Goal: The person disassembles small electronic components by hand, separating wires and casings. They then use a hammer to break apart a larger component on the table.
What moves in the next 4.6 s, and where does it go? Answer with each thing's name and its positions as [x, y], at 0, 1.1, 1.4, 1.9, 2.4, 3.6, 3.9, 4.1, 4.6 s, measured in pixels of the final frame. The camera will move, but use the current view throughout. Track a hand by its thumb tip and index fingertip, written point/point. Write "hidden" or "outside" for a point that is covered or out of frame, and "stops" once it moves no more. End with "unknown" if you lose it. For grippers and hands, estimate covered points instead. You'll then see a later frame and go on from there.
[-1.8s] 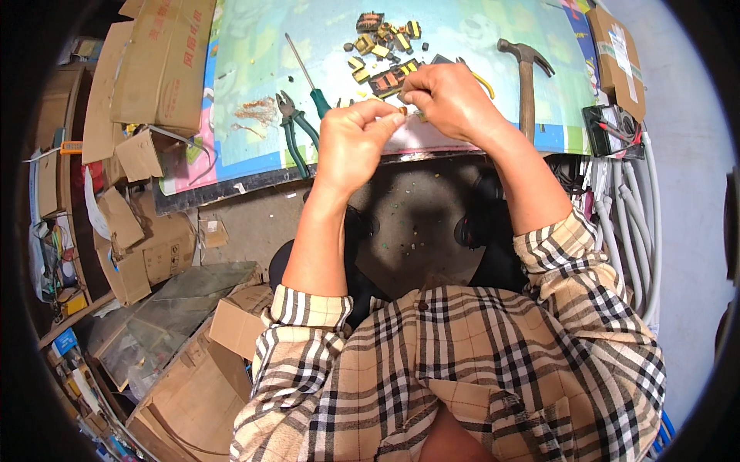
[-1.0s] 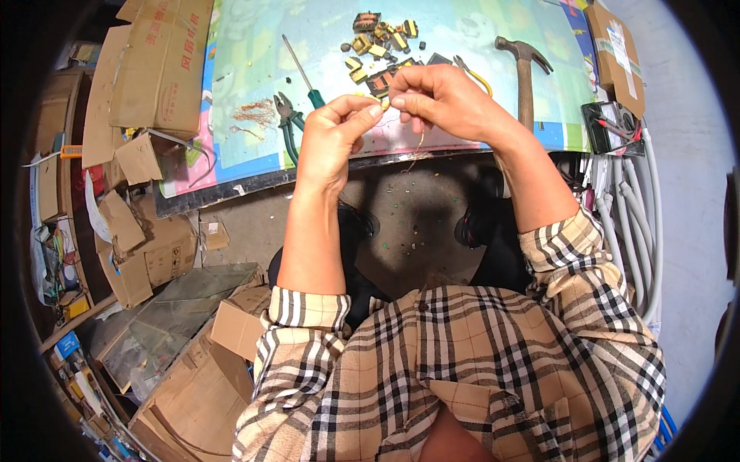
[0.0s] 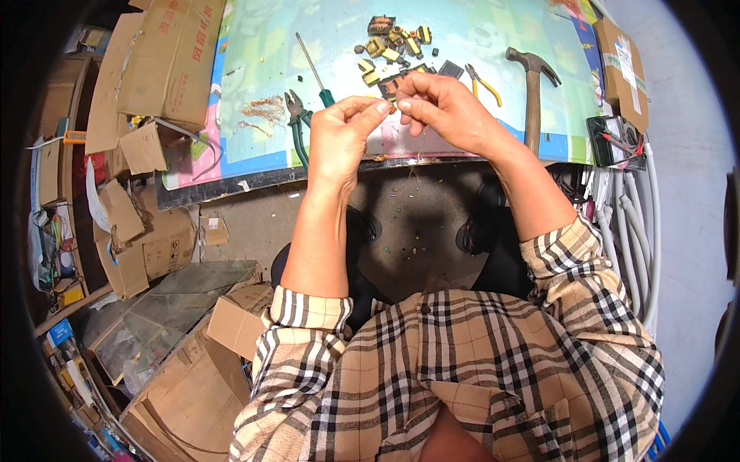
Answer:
small wire-wound coil core: [392, 107] [406, 125] [389, 119] [399, 122] [395, 124] [412, 131] [397, 119] [399, 120] [408, 133]
thin copper wire strand: [416, 156] [394, 173] [397, 166] stops
left hand: [387, 106]/[386, 105] [397, 123]/[392, 126] [383, 117]/[377, 120] [397, 124]/[391, 126] [392, 129]/[388, 129] [406, 134]/[403, 135] [394, 124]/[392, 124] [396, 126]/[393, 128] [405, 135]/[402, 136]
right hand: [401, 103]/[401, 106] [418, 91]/[417, 87] [433, 92]/[434, 94] [419, 99]/[414, 95] [413, 110]/[412, 108] [425, 95]/[426, 92] [431, 105]/[432, 106] [418, 109]/[408, 105] [413, 112]/[415, 110]

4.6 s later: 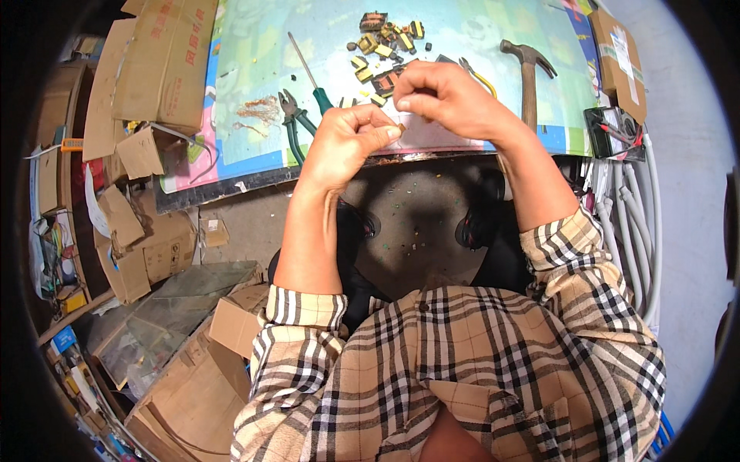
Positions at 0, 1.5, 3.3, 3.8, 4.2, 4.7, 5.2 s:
small wire-wound coil core: [401, 128] [392, 131] [388, 120] [406, 139] [414, 142] [371, 111] [383, 115]
thin copper wire strand: [393, 158] [386, 160] [391, 157] [391, 171] [395, 175] [378, 153] [379, 152]
left hand: [398, 130]/[395, 132] [389, 135]/[386, 134] [386, 124]/[382, 126] [399, 136]/[397, 135] [405, 142]/[402, 142] [366, 108]/[366, 112] [379, 115]/[375, 120]
right hand: [406, 106]/[408, 105] [401, 108]/[392, 105] [394, 115]/[396, 117] [400, 99]/[400, 95] [408, 93]/[411, 89] [412, 95]/[413, 94] [394, 113]/[394, 118]

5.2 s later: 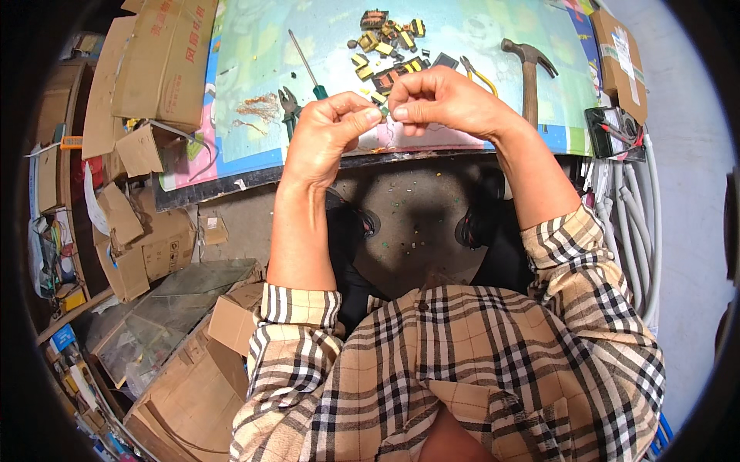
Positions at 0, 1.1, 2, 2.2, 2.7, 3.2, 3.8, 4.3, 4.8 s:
thin copper wire strand: [379, 149] [387, 151] [352, 149] [333, 137] [438, 166] [427, 174] [423, 185] [346, 112] [392, 175]
left hand: [379, 112]/[375, 117] [379, 108]/[378, 111] [336, 83]/[353, 96] [293, 75]/[318, 81] [450, 110]/[452, 104] [437, 105]/[434, 92] [458, 151]/[455, 158] [237, 80]/[255, 84] [299, 52]/[317, 73]
right hand: [394, 110]/[395, 116] [415, 107]/[422, 103] [392, 95]/[379, 78] [406, 88]/[404, 82] [460, 12]/[452, 17] [452, 13]/[445, 18] [474, 11]/[468, 14] [400, 87]/[398, 94] [363, 80]/[371, 37]

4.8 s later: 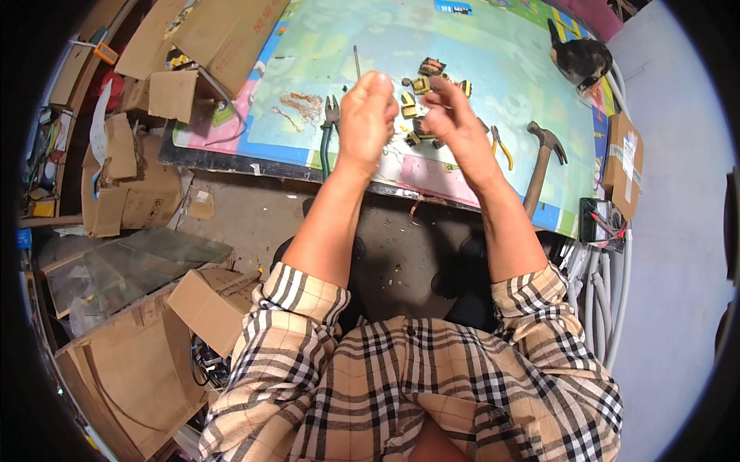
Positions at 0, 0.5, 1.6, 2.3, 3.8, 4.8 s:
thin copper wire strand: [415, 206] [428, 205] [466, 157] [456, 140] [405, 132] [454, 134]
left hand: [382, 73]/[388, 96] [379, 73]/[391, 94] [461, 147]/[455, 127] [445, 150]/[435, 169] [395, 108]/[420, 113] [447, 149]/[454, 172]
right hand: [422, 118]/[435, 85] [395, 170]/[388, 152] [506, 94]/[503, 113] [472, 109]/[440, 117] [427, 153]/[421, 131] [466, 102]/[440, 109]

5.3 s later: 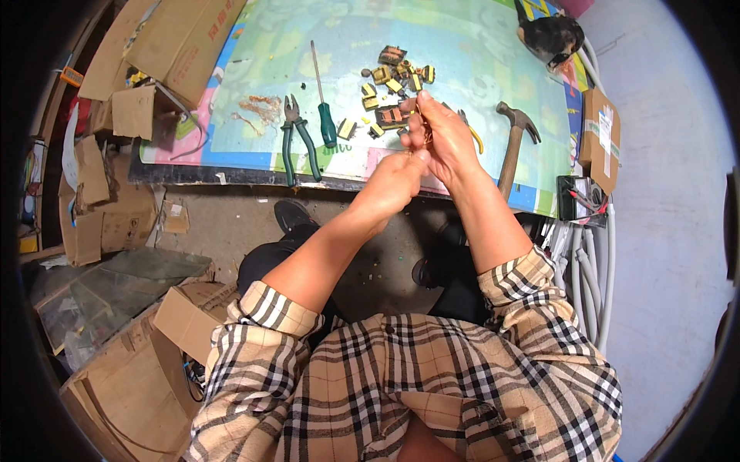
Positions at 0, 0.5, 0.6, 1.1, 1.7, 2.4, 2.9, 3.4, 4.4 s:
thin copper wire strand: [425, 135] [392, 134] [382, 138] hidden hidden [356, 140] [265, 109] hidden hidden
left hand: [423, 151]/[424, 171] [372, 122]/[397, 133] [365, 117]/[395, 125] [371, 105]/[389, 113] [327, 86]/[342, 118] [342, 107]/[359, 117] [259, 99]/[272, 110] [216, 104]/[224, 111] [363, 79]/[358, 80]
right hand: [424, 94]/[404, 106] [404, 113]/[391, 99] [394, 120]/[386, 101] [370, 146]/[386, 99] [386, 126]/[383, 120] [373, 153]/[371, 143] [352, 208]/[349, 199] [371, 215]/[369, 210] [376, 219]/[374, 210]

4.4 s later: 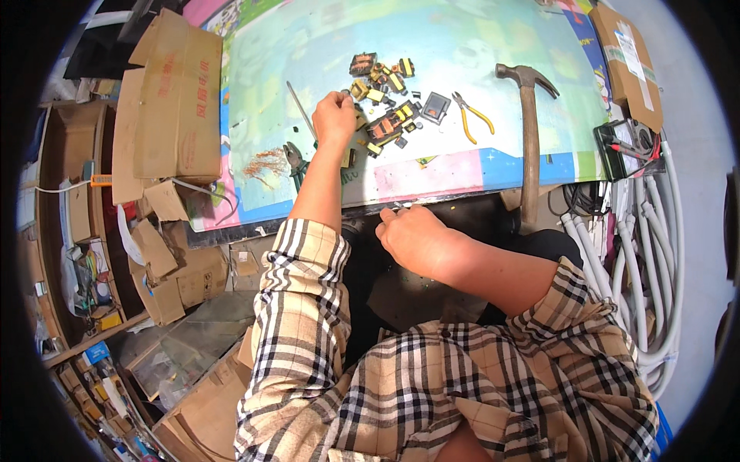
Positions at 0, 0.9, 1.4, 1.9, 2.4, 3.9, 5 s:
claw hammer with wooden handle: [531, 131] [531, 131] [531, 131] [531, 131] [531, 131] [604, 191] [553, 223]
left hand: [348, 99]/[346, 100] [371, 88]/[367, 86] [373, 87]/[369, 81] [364, 87]/[361, 83] [377, 91]/[371, 85] [517, 194]/[513, 186] [497, 187]/[516, 183]
right hand: [399, 244]/[396, 234] [403, 250]/[395, 238] [399, 249]/[391, 237] [399, 249]/[392, 237] [399, 249]/[392, 237] [588, 208]/[591, 203] [546, 239]/[557, 232]

